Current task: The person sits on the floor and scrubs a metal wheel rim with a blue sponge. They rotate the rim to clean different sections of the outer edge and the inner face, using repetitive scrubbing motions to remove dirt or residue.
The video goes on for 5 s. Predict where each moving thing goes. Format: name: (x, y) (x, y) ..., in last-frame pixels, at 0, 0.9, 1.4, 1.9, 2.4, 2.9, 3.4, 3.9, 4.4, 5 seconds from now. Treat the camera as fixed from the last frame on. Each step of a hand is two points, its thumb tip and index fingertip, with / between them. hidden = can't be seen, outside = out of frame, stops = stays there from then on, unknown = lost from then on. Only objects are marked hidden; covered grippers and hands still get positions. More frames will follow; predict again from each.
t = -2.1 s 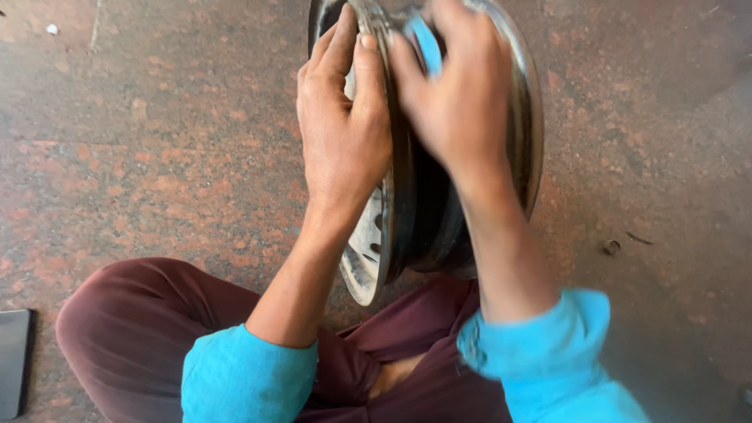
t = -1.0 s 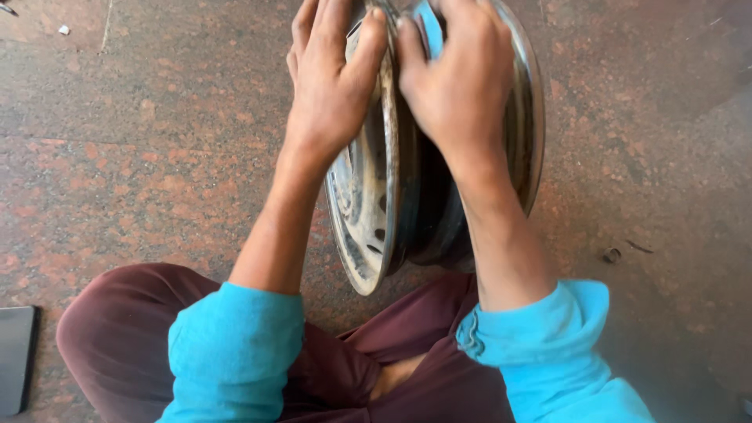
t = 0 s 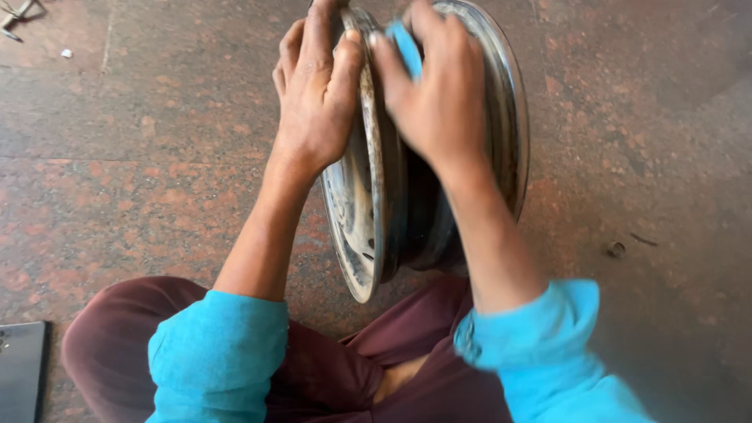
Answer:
blue scrubbing sponge: (405, 48) (403, 27) (397, 26) (397, 34) (395, 25) (404, 31) (402, 32) (406, 31) (409, 18) (429, 103)
left hand: (352, 44)/outside (349, 42)/outside (352, 55)/outside (355, 70)/(337, 8) (351, 52)/outside (357, 43)/outside (358, 54)/outside (365, 61)/outside (365, 50)/outside (357, 34)/outside
right hand: (372, 32)/(396, 26) (369, 26)/(396, 30) (371, 33)/(396, 32) (371, 31)/(386, 18) (367, 24)/(389, 10) (377, 25)/(401, 15) (381, 32)/(407, 18) (380, 27)/(403, 23) (377, 12)/outside (407, 96)/(428, 83)

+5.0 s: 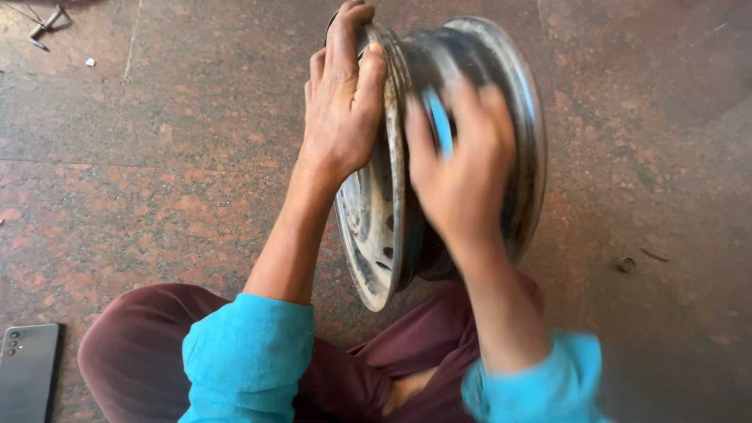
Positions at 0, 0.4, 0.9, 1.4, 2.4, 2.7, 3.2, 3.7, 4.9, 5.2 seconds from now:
metal wheel rim: (437, 155) (433, 165) (429, 165) (430, 162) (439, 165) (441, 160) (445, 167) (441, 171) (442, 178) (442, 169)
blue scrubbing sponge: (438, 120) (414, 61) (413, 70) (415, 65) (428, 73) (441, 112) (444, 108) (441, 123) (421, 67) (448, 122)
left hand: (371, 57)/(362, 9) (370, 72)/(363, 20) (371, 79)/(361, 26) (373, 74)/(363, 19) (382, 67)/(371, 13) (383, 75)/(374, 23) (392, 96)/(380, 40) (394, 115)/(376, 57) (401, 137)/(382, 74) (400, 142)/(384, 82)
right hand: (417, 114)/(437, 101) (389, 53)/(421, 51) (388, 60)/(412, 56) (389, 57)/(423, 60) (400, 56)/(430, 42) (417, 103)/(443, 78) (413, 92)/(438, 98) (414, 110)/(437, 93) (398, 64)/(425, 64) (422, 108)/(442, 103)

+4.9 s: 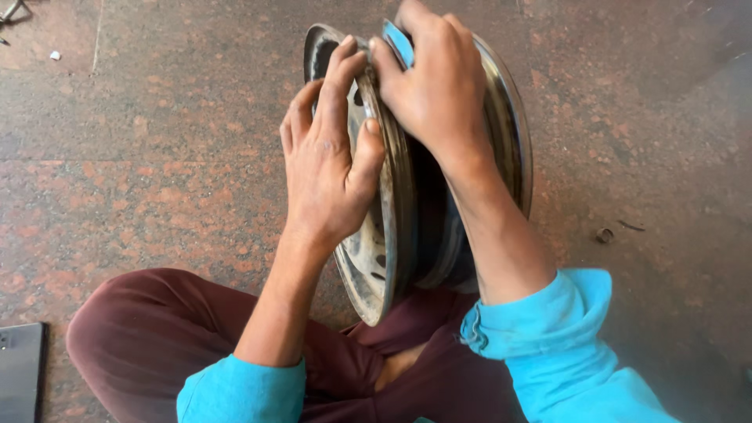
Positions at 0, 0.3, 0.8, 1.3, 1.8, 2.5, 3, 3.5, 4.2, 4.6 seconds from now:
metal wheel rim: (423, 167) (423, 158) (424, 151) (424, 156) (417, 148) (424, 155) (425, 153) (426, 150) (431, 150) (430, 157)
blue scrubbing sponge: (399, 45) (429, 106) (437, 110) (434, 128) (430, 145) (401, 54) (407, 51) (406, 27) (438, 87) (414, 50)
left hand: (379, 125)/(356, 55) (378, 130)/(359, 64) (388, 133)/(366, 66) (380, 127)/(362, 62) (373, 119)/(358, 59) (364, 89)/(349, 36) (364, 72)/(349, 22) (369, 78)/(355, 23) (379, 82)/(362, 19) (377, 89)/(360, 27)
right hand: (374, 41)/(404, 41) (401, 91)/(423, 85) (413, 98)/(433, 81) (406, 117)/(428, 120) (401, 130)/(420, 120) (376, 48)/(404, 50) (384, 45)/(409, 39) (386, 25)/(414, 12) (408, 81)/(430, 86) (388, 44)/(414, 43)

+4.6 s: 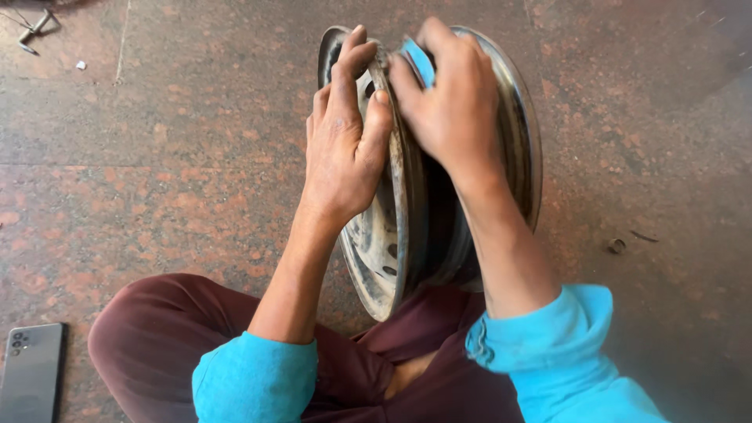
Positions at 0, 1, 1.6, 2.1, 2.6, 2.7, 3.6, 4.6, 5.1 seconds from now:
blue scrubbing sponge: (418, 62) (404, 52) (415, 59) (415, 64) (411, 62) (437, 133) (413, 57) (418, 38) (427, 46)
left hand: (382, 99)/(367, 40) (378, 113)/(359, 48) (389, 122)/(364, 63) (390, 131)/(365, 67) (388, 131)/(364, 71) (388, 127)/(361, 67) (365, 69)/(348, 22) (380, 69)/(361, 14) (401, 108)/(378, 46)
right hand: (393, 56)/(418, 56) (384, 48)/(408, 54) (390, 52)/(414, 50) (391, 56)/(415, 61) (387, 57)/(413, 47) (409, 129)/(438, 125) (383, 48)/(404, 36) (397, 35)/(424, 24) (402, 43)/(428, 38)

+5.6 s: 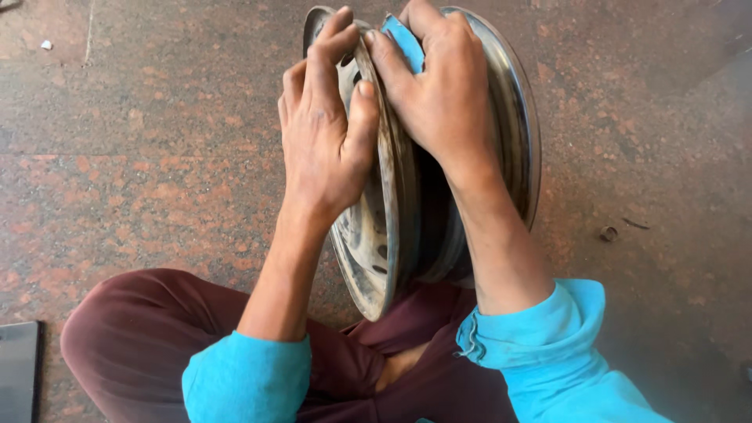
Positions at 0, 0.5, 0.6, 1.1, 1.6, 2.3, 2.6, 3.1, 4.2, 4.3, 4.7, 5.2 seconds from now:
metal wheel rim: (425, 155) (426, 142) (429, 135) (427, 144) (427, 133) (430, 147) (425, 138) (425, 139) (426, 129) (429, 137) (423, 123) (421, 126)
blue scrubbing sponge: (404, 43) (427, 141) (424, 68) (433, 102) (437, 123) (387, 24) (418, 184) (422, 176) (425, 139) (412, 66) (424, 125) (423, 151)
left hand: (372, 88)/(347, 33) (365, 67)/(340, 9) (366, 63)/(346, 9) (383, 84)/(359, 31) (382, 96)/(362, 40) (367, 90)/(357, 30) (355, 65)/(348, 14) (361, 59)/(348, 7) (357, 37)/outside (359, 50)/outside (355, 15)/outside (359, 45)/outside
right hand: (374, 40)/(399, 48) (408, 137)/(413, 137) (399, 70)/(413, 71) (408, 97)/(423, 83) (404, 119)/(416, 113) (373, 25)/(381, 5) (394, 165)/(407, 157) (399, 153)/(412, 149) (402, 125)/(411, 123) (390, 60)/(397, 47) (402, 118)/(412, 119) (401, 142)/(412, 142)

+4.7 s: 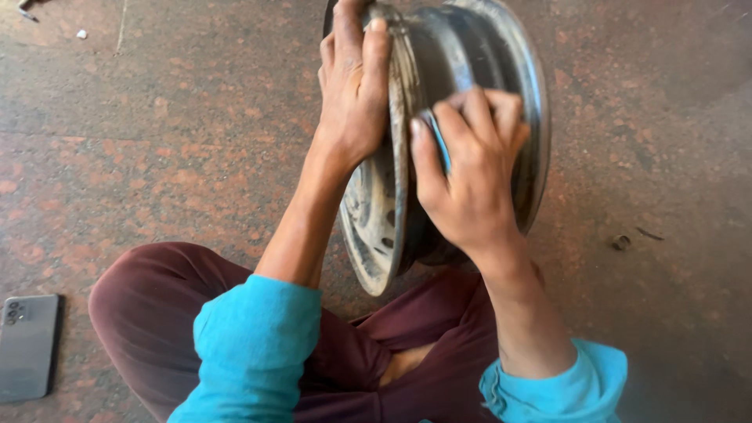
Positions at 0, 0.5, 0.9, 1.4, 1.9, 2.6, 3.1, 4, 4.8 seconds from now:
metal wheel rim: (437, 136) (435, 141) (443, 145) (442, 146) (446, 157) (445, 159) (449, 165) (448, 162) (445, 149)
blue scrubbing sponge: (438, 140) (437, 165) (442, 155) (443, 108) (447, 102) (451, 72) (439, 52) (424, 53) (461, 164)
left hand: (375, 33)/outside (378, 63)/(370, 17) (387, 70)/(376, 18) (392, 86)/(366, 24) (401, 99)/(369, 31) (412, 116)/(382, 50) (412, 121)/(384, 54) (409, 119)/(381, 54) (396, 79)/(376, 21)
right hand: (417, 133)/(426, 134) (415, 156)/(426, 156) (420, 137)/(427, 136) (421, 112)/(431, 102) (426, 103)/(437, 91) (420, 67)/(432, 58) (418, 54)/(430, 50) (404, 52)/(414, 47) (440, 148)/(448, 149)

